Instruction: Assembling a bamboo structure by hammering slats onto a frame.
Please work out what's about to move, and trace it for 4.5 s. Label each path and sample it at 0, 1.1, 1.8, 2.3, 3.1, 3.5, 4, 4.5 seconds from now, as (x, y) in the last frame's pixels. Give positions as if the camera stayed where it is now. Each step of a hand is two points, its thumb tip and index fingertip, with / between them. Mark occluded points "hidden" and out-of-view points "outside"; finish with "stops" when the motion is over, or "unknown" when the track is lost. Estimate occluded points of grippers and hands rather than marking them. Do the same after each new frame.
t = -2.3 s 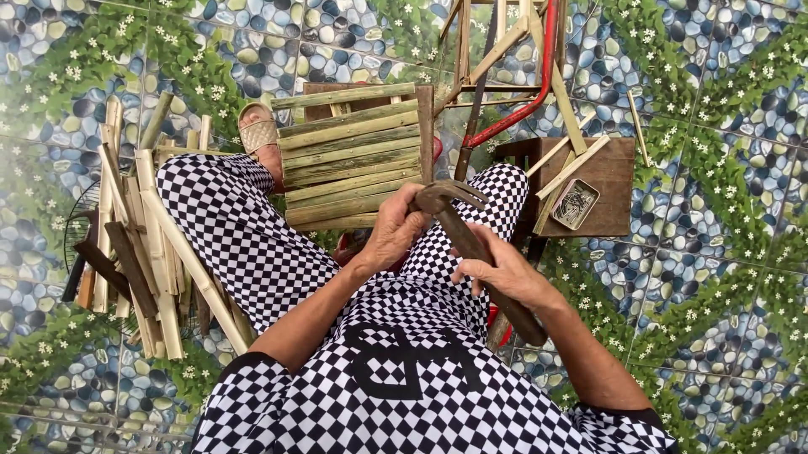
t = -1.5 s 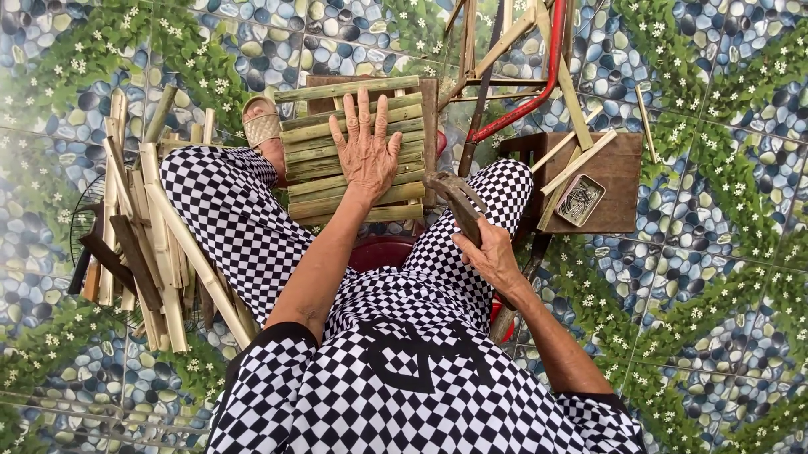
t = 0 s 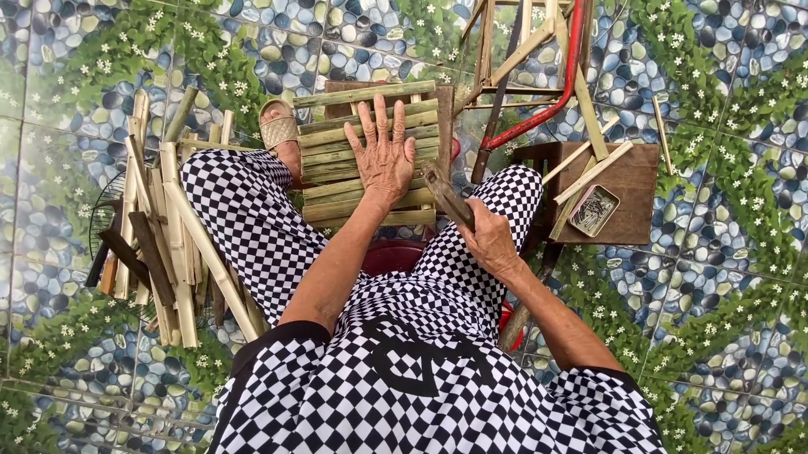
claw hammer with wooden handle: (457, 209) (468, 198) (469, 203) (462, 196) (459, 194) (475, 197) (469, 207) (467, 212)
left hand: (411, 137)/(399, 101) (411, 139)/(396, 104) (422, 224)/(415, 178) (421, 217)/(410, 175) (334, 155)/(302, 125) (349, 149)/(326, 115) (415, 170)/(422, 161) (428, 171)/(423, 161)
right hand: (459, 220)/(465, 212) (457, 210)/(474, 204) (454, 217)/(472, 207) (449, 208)/(461, 206) (438, 181)/(445, 181) (451, 185)/(457, 183) (453, 221)/(462, 221) (451, 226)/(461, 227)

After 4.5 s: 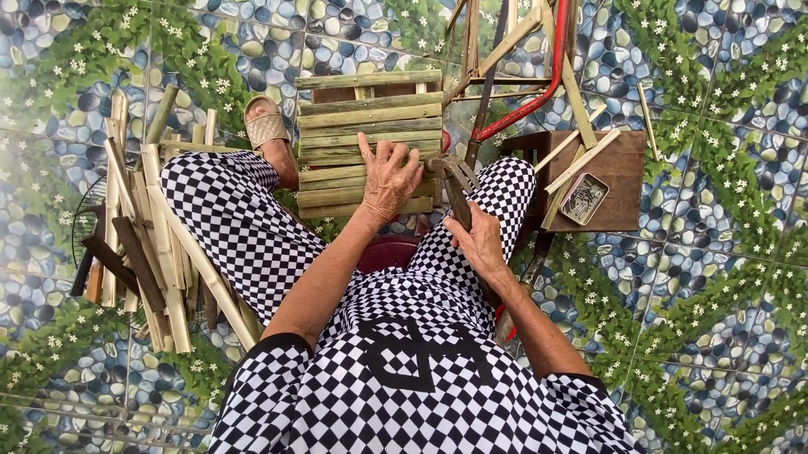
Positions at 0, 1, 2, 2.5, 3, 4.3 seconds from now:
claw hammer with wooden handle: (460, 204) (455, 205) (480, 202) (470, 193) (462, 220) (476, 220)
left hand: (420, 164)/(414, 155) (410, 147)/(399, 109) (413, 151)/(402, 111) stops
right hand: (444, 219)/(454, 220) (454, 219)/(464, 207) (468, 202)/(471, 190) (454, 207)/(462, 208) (463, 228)/(472, 210) (466, 221)/(474, 207)

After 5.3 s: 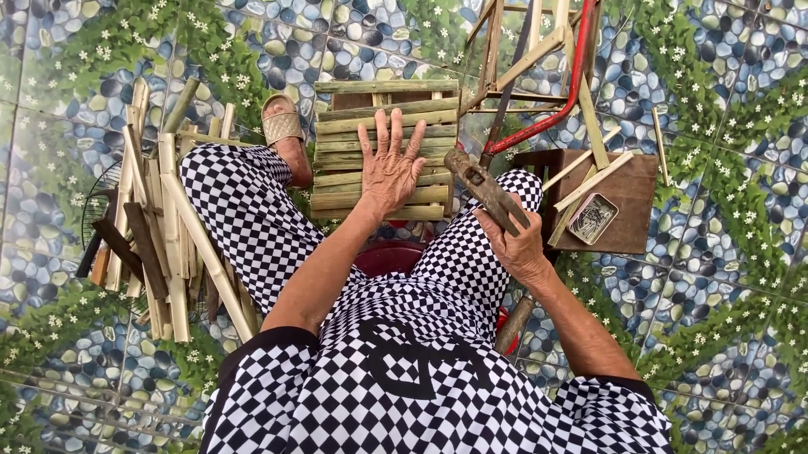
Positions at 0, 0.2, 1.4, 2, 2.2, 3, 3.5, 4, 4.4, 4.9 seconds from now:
claw hammer with wooden handle: (495, 204) (471, 201) (500, 209) (496, 202) (489, 209) (491, 224) (491, 225) (493, 239) (501, 244) (512, 242)
left hand: (425, 158)/(424, 121) (424, 158)/(423, 121) (426, 158)/(424, 121) (425, 159)/(424, 121) (425, 158)/(424, 122) (424, 162)/(425, 128) (437, 167)/(431, 171) (434, 168)/(431, 169) (435, 178)/(436, 152) (442, 177)/(450, 164)
right hand: (474, 213)/(481, 207) (460, 215)/(475, 211) (481, 205)/(486, 199) (481, 195)/(483, 190) (475, 201)/(476, 196) (477, 207)/(475, 211) (475, 202)/(474, 206) (477, 221)/(476, 222) (484, 228)/(483, 223) (488, 233)/(490, 238)

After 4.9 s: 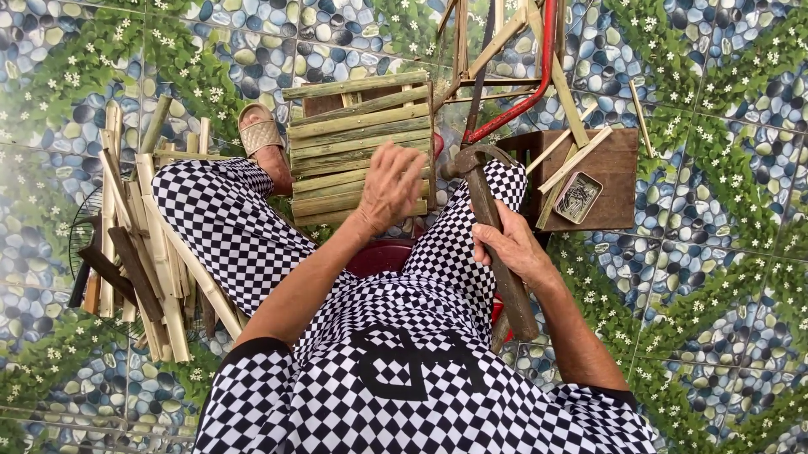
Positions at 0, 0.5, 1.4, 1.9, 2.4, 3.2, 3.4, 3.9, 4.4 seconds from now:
claw hammer with wooden handle: (492, 232) (512, 246) (396, 126) (357, 148) (359, 119) (358, 130) (368, 128) (411, 98) (410, 92)
left hand: (419, 173)/(426, 159) (489, 217)/(479, 213) (398, 147)/(387, 115) (402, 158)/(388, 129) (403, 158)/(391, 134) (398, 148)/(383, 126) (400, 133)/(389, 108) (385, 136)/(380, 106) (381, 139)/(379, 112)
right hand: (467, 225)/(470, 230) (507, 234)/(481, 226) (374, 142)/(387, 142) (348, 169)/(345, 148) (346, 131)/(355, 125) (345, 135)/(359, 135) (355, 144)/(370, 139) (384, 83)/(395, 98) (380, 61)/(393, 85)

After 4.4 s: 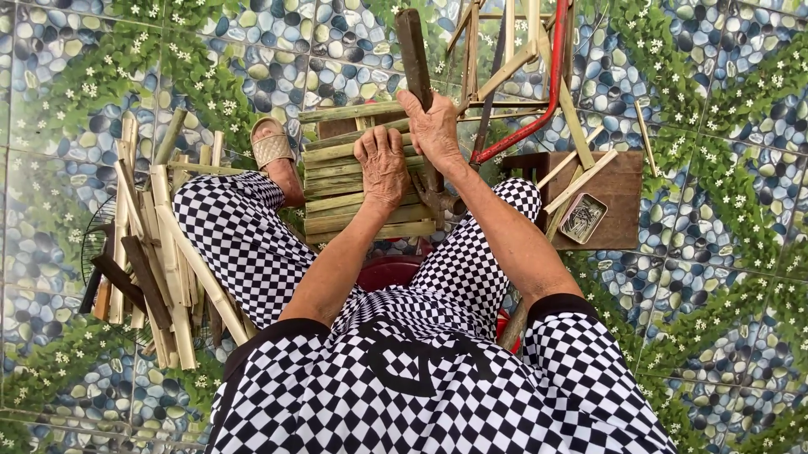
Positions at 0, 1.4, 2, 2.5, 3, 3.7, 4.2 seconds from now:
claw hammer with wooden handle: (424, 120) (521, 209) (463, 193) (451, 196) (451, 207) (512, 261) (511, 302)
bamboo slat panel on frame: (370, 170) (372, 173) (371, 170) (368, 169) (362, 170) (338, 165) (327, 148)
left hand: (394, 161)/(393, 136) (397, 206)/(399, 186) (408, 236)/(409, 237) (412, 228)/(411, 236) (403, 231)/(402, 233) (363, 238)/(360, 237) (341, 223)/(340, 227)
right hand: (396, 91)/(408, 113) (499, 187)/(500, 195) (439, 179)/(444, 185) (431, 193)/(434, 199) (427, 196)/(429, 203) (482, 266)/(486, 258) (517, 290)/(490, 290)

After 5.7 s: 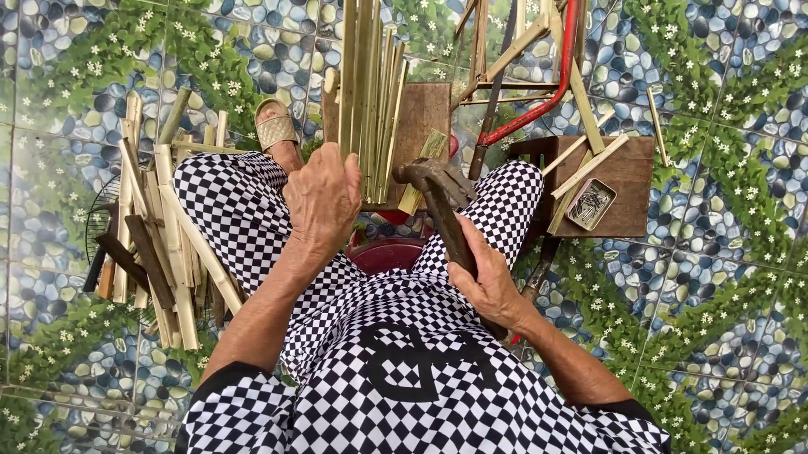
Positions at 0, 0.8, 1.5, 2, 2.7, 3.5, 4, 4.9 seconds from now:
claw hammer with wooden handle: (452, 230) (431, 219) (440, 222) (464, 231) (482, 226) (486, 234) (494, 238) (483, 238)
bamboo slat panel on frame: (369, 107) (374, 105) (374, 102) (344, 109) (339, 126) (363, 134) stops
left hand: (343, 151)/(339, 170) (356, 156)/(344, 170) (359, 159)/(345, 171) (308, 146)/(307, 168) (332, 194)/(337, 191) (401, 199)/(403, 206) (392, 196)/(397, 193) (401, 164)/(402, 165)
right hand: (452, 266)/(456, 219) (445, 258)/(437, 205) (446, 260)/(439, 202) (458, 251)/(462, 202) (472, 237)/(481, 192) (476, 237)/(481, 202) (483, 242)/(487, 208) (472, 246)/(481, 209)

